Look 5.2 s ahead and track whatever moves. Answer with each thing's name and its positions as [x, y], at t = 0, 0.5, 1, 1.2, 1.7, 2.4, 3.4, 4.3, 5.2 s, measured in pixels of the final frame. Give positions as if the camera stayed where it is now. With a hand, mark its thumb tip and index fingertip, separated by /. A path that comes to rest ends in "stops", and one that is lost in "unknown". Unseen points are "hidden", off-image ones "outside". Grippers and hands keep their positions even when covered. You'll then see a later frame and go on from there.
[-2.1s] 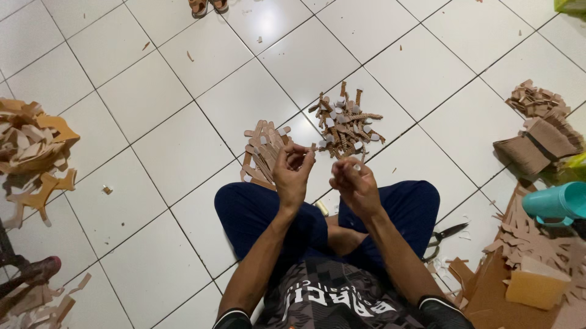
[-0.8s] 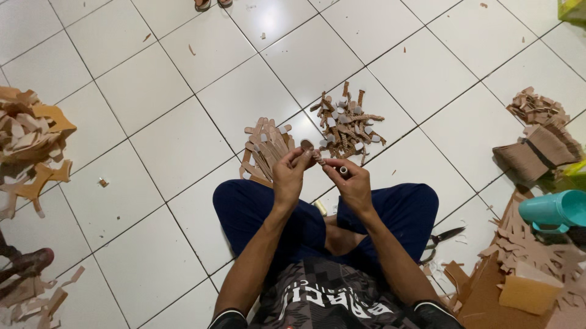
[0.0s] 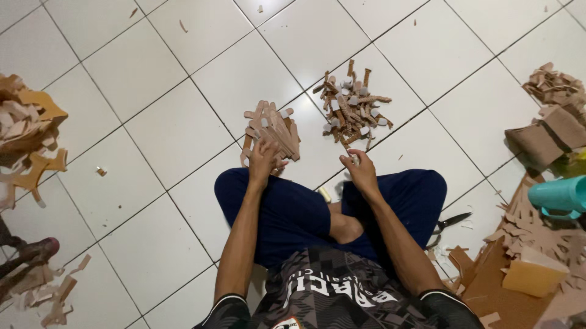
tan slit strap with rounded end: hidden hidden [286, 135] [311, 160] [320, 166] [323, 164] [316, 166] [327, 167] [316, 156]
small cream tube: [353, 158] [333, 161] [332, 153] hidden hidden hidden hidden hidden hidden
left hand: [280, 132]/[265, 125] [278, 123]/[262, 106] [301, 127]/[297, 113] [316, 149]/[312, 134] [318, 158]/[317, 156] [322, 157]/[318, 155] [317, 158]/[319, 156] [315, 157]/[323, 160] [315, 157]/[318, 153]
right hand: [334, 147]/[343, 142] [314, 153]/[332, 134] [321, 156]/[326, 148] [316, 148]/[316, 144] [328, 153]/[324, 153] [328, 156]/[324, 156] [325, 159]/[324, 153] [328, 157]/[332, 153] [322, 159]/[319, 152]

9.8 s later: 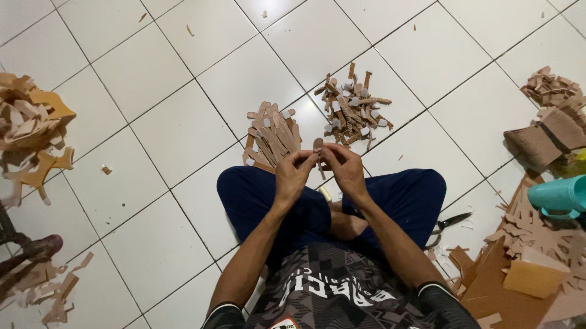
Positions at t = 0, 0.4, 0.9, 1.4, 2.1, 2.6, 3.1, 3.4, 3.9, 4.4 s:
right hand: [321, 151]/[318, 145] [321, 159]/[319, 152] [324, 155]/[323, 151] [324, 145]/[319, 148] [324, 139]/[315, 139] [322, 150]/[324, 149] [320, 157]/[322, 153] [324, 149]/[324, 152] [320, 155]/[317, 148] [323, 151]/[323, 148]

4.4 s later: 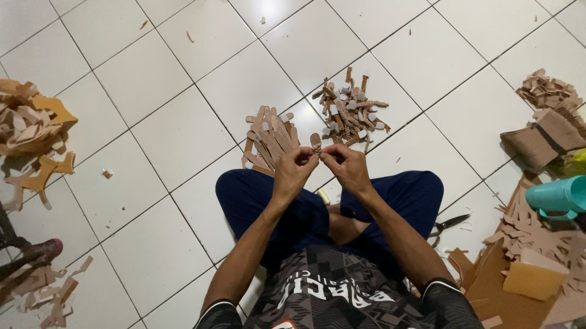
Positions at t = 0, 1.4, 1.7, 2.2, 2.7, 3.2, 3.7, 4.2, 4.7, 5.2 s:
tan slit strap with rounded end: [317, 149] [322, 154] [316, 145] [322, 144] [332, 151] [326, 156] [327, 162] [319, 150] [324, 152] [323, 155]
left hand: [319, 154]/[316, 150] [322, 161]/[323, 160] [318, 149]/[319, 150] [323, 147]/[322, 148] [331, 158]/[330, 158] [327, 157]/[326, 161] [327, 165]/[329, 160] [321, 153]/[325, 154] [323, 160]/[323, 158] [322, 165]/[322, 165]
right hand: [320, 154]/[320, 150] [318, 143]/[313, 146] [320, 149]/[315, 147] [324, 148]/[322, 147] [333, 157]/[332, 157] [328, 156]/[330, 152] [326, 158]/[325, 161] [324, 159]/[322, 155] [329, 160]/[327, 160] [329, 161]/[327, 164]

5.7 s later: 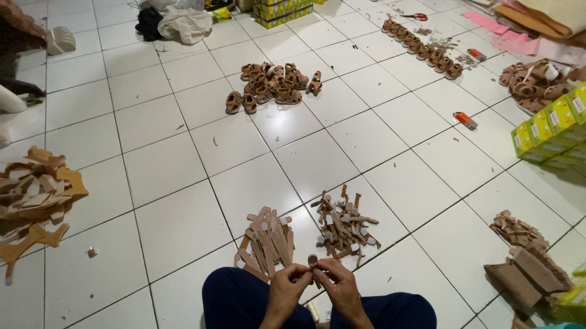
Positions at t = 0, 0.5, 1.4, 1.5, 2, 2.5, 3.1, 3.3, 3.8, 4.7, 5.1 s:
tan slit strap with rounded end: [314, 268] [311, 262] [313, 238] [313, 239] [322, 242] [308, 236] [313, 243] [314, 239] [311, 235] [315, 242] [310, 237]
left hand: [311, 274]/[311, 274] [310, 268]/[313, 270] [310, 245]/[312, 243] [312, 245]/[313, 243] [314, 256]/[315, 252] [308, 246]/[308, 247] [309, 254]/[304, 256] [314, 252]/[315, 254] [310, 249]/[312, 243] [310, 252]/[310, 248] [314, 250]/[314, 245]
right hand: [315, 273]/[313, 265] [318, 270]/[315, 263] [317, 243]/[314, 245] [318, 242]/[314, 242] [319, 236]/[313, 234] [316, 248]/[316, 245] [316, 256]/[318, 254] [318, 251]/[320, 248] [316, 254]/[315, 246] [316, 251]/[316, 254] [319, 242]/[314, 244]

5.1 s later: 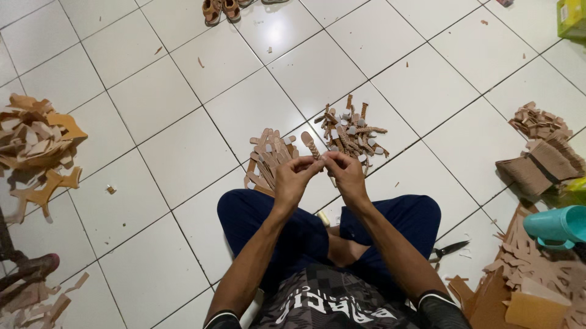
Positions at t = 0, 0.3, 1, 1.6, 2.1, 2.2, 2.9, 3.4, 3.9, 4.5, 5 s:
tan slit strap with rounded end: [314, 151] [324, 152] [313, 153] [319, 162] [320, 159] [321, 160] [320, 157] [322, 160] [315, 154] [314, 158] [315, 151]
left hand: [320, 164]/[320, 159] [319, 169]/[320, 165] [312, 166]/[313, 163] [318, 173]/[314, 172] [318, 173]/[322, 174] [321, 174]/[323, 175] [321, 172]/[320, 165] [319, 171]/[317, 166] [318, 164]/[322, 164] [320, 171]/[320, 175] [320, 166]/[323, 164]
right hand: [324, 155]/[319, 157] [322, 156]/[318, 156] [319, 166]/[318, 163] [324, 173]/[324, 172] [322, 171]/[325, 167] [324, 170]/[323, 169] [328, 169]/[327, 164] [326, 168]/[327, 169] [327, 164]/[328, 157] [326, 170]/[327, 170] [327, 163]/[326, 158]

